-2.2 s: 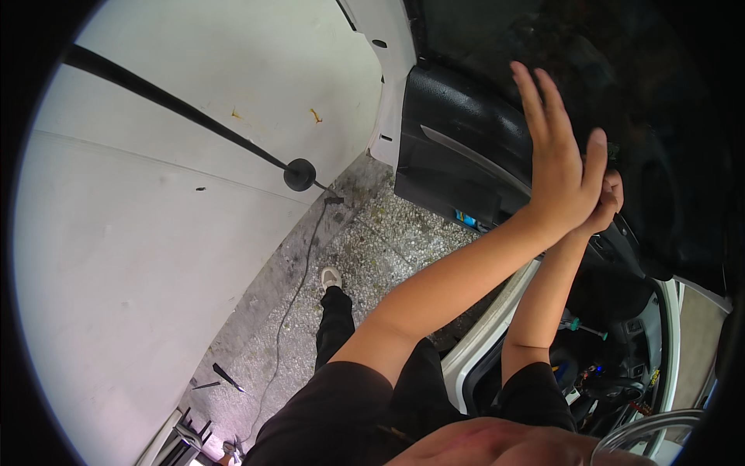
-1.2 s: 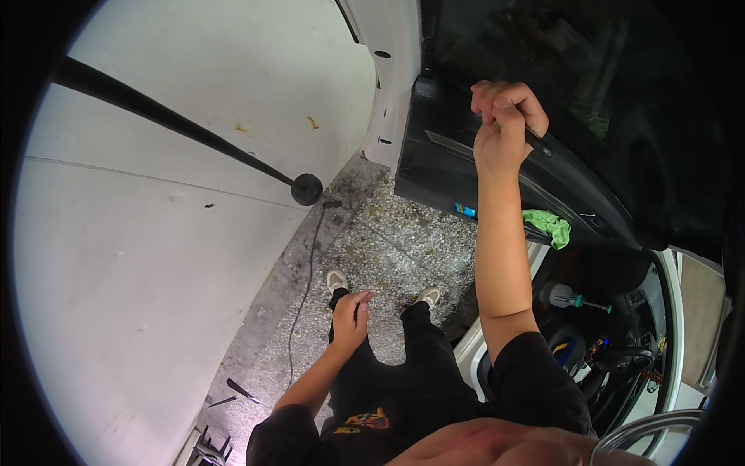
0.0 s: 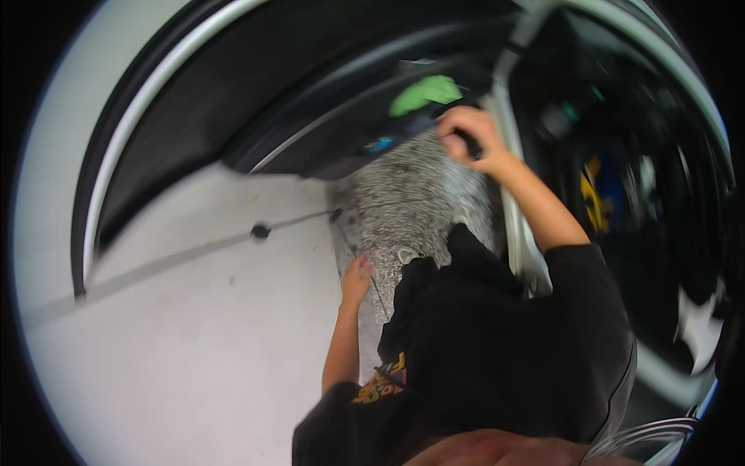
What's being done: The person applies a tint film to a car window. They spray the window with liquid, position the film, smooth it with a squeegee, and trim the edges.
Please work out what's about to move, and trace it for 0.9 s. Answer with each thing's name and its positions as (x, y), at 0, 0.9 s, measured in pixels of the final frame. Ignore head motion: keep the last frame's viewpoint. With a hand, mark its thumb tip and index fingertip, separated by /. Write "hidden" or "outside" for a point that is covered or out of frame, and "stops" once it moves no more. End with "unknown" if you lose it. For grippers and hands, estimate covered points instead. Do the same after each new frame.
left hand: (368, 266)/(366, 260) (423, 303)/(401, 311)
right hand: (452, 142)/(450, 136) (596, 224)/(597, 208)

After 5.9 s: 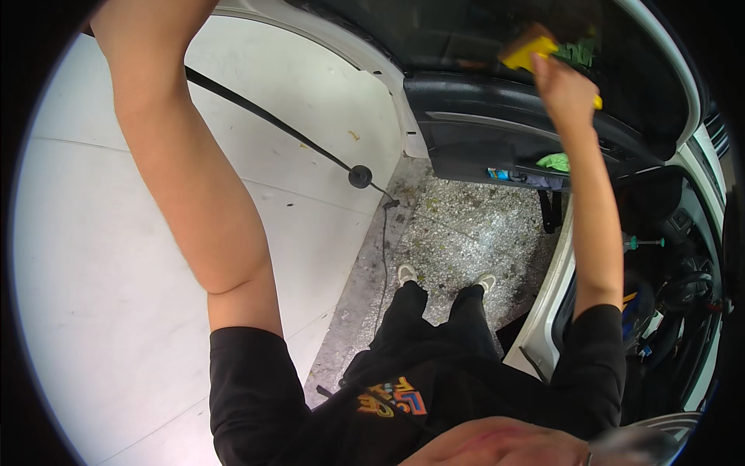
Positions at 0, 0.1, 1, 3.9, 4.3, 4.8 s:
yellow T-handled squeegee: (547, 65) (490, 52) (430, 30) (617, 73) (586, 94) (599, 95)
car door with tinted window: hidden hidden (529, 97) (596, 122) (588, 116) (588, 116)
right hand: (534, 56)/(551, 73) (471, 45)/(497, 61) (381, 31)/(424, 42) (650, 176)/(651, 170) (541, 273)/(540, 276) (526, 290)/(526, 293)

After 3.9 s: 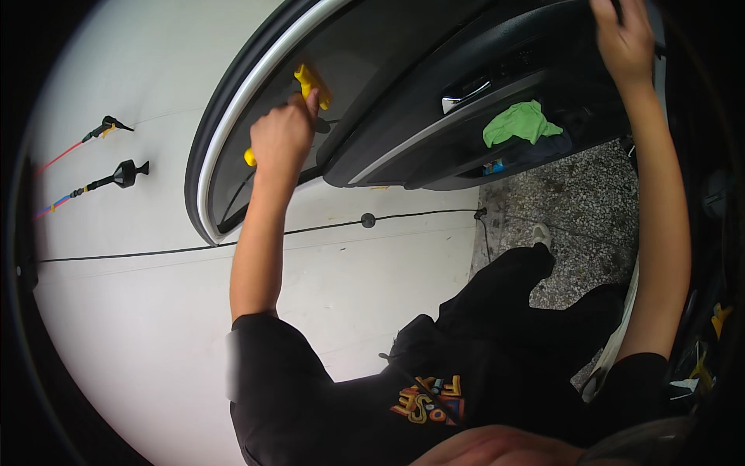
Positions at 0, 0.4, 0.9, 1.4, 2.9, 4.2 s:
yellow T-handled squeegee: (292, 107) (387, 84) (418, 54) (389, 31) (529, 244) hidden
left hand: (330, 101)/(309, 119) (411, 83)/(383, 92) (438, 54)/(406, 62) (417, 21)/(378, 41) (543, 256)/(551, 261) (505, 312)/(503, 309)
right hand: (606, 38)/(602, 23) (603, 273)/(605, 278) (604, 295)/(605, 299) (603, 286)/(605, 289) (541, 303)/(549, 298) unknown

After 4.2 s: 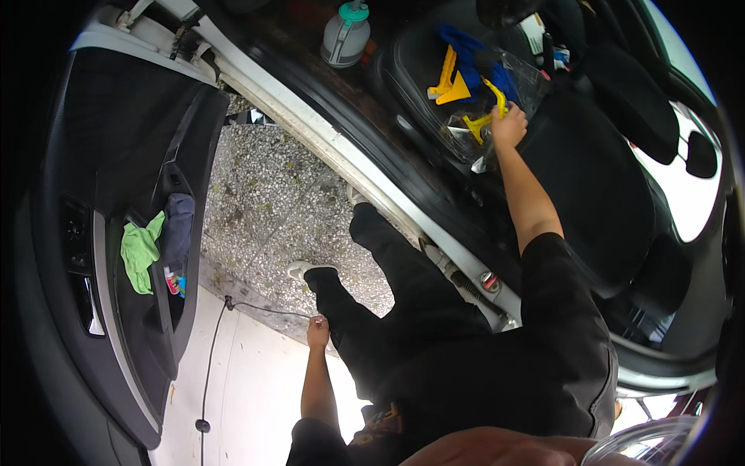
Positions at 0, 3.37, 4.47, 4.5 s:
yellow T-handled squeegee: (488, 116) (485, 95) stops
yellow triangular scraper: (456, 90) (435, 240) (84, 362) (74, 380)
car door with tinted window: (72, 297) (94, 361) (73, 311) (73, 311)
left hand: (326, 318)/(322, 318) outside (119, 341)/(119, 338) (98, 348)/(98, 348)
right hand: (491, 106)/(505, 106) (436, 245)/(446, 254) (240, 264)/(240, 271) (258, 257)/(259, 267)

